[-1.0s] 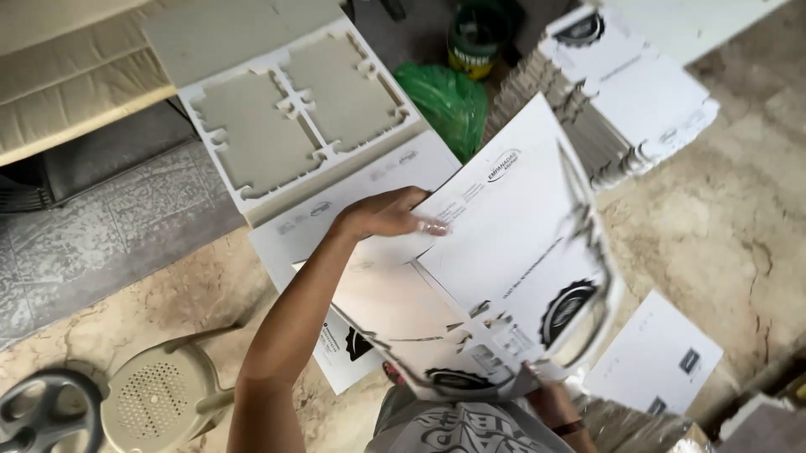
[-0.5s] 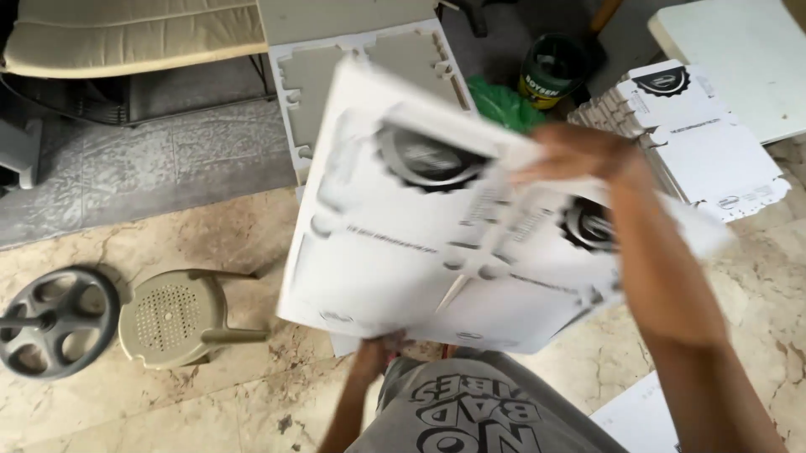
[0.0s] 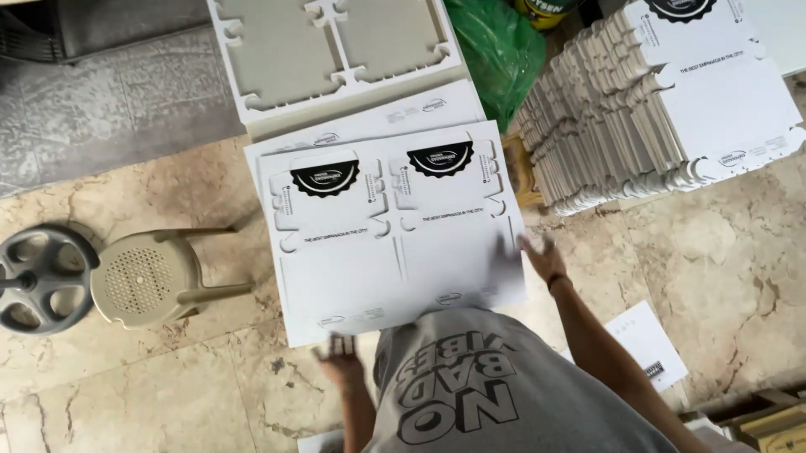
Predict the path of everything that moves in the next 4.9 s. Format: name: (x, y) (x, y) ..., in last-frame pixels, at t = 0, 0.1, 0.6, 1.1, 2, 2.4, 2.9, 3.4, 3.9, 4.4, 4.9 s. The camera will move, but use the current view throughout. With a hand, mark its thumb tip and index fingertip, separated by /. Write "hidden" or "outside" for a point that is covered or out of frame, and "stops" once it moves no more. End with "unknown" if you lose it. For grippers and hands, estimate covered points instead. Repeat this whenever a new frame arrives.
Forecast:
white printed die-cut cardboard sheet: (390, 233) (391, 226) (392, 195) (403, 185) (409, 173) (411, 177) (385, 190) (384, 197) (391, 198) (396, 206) (436, 195)
left hand: (329, 336)/(323, 336) (311, 342)/(294, 346) (360, 279)/(325, 290) (501, 228)/(471, 190) (487, 247)/(484, 203) (468, 258)/(476, 222) (428, 265)/(457, 228) (417, 254)/(452, 232) (427, 261)/(451, 234) (425, 268)/(455, 234) (493, 278)/(491, 265)
right hand: (512, 239)/(531, 232) (518, 271)/(517, 266) (516, 251)/(512, 245) (508, 252)/(511, 249) (510, 245)/(513, 247) (527, 249)/(528, 256) (446, 275)/(440, 289) (419, 288)/(412, 309) (414, 288)/(411, 299) (422, 293)/(423, 316) (524, 244)/(524, 244)

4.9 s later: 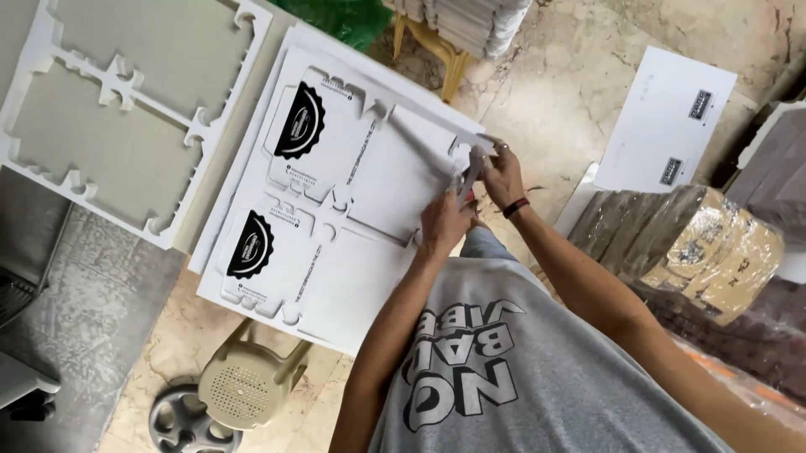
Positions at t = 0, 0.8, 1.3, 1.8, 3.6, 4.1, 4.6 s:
white printed die-cut cardboard sheet: (334, 216) (319, 217) (331, 219) (334, 225) (318, 198) stops
white die-cut box blank with black logo: (371, 164) (390, 136) (528, 1) outside hidden hidden hidden
left hand: (472, 200)/(462, 187) (412, 261)/(407, 254) (466, 202)/(445, 190) (470, 196)/(472, 169) unknown
right hand: (475, 143)/(478, 138) (438, 154)/(441, 155) outside outside outside outside unknown

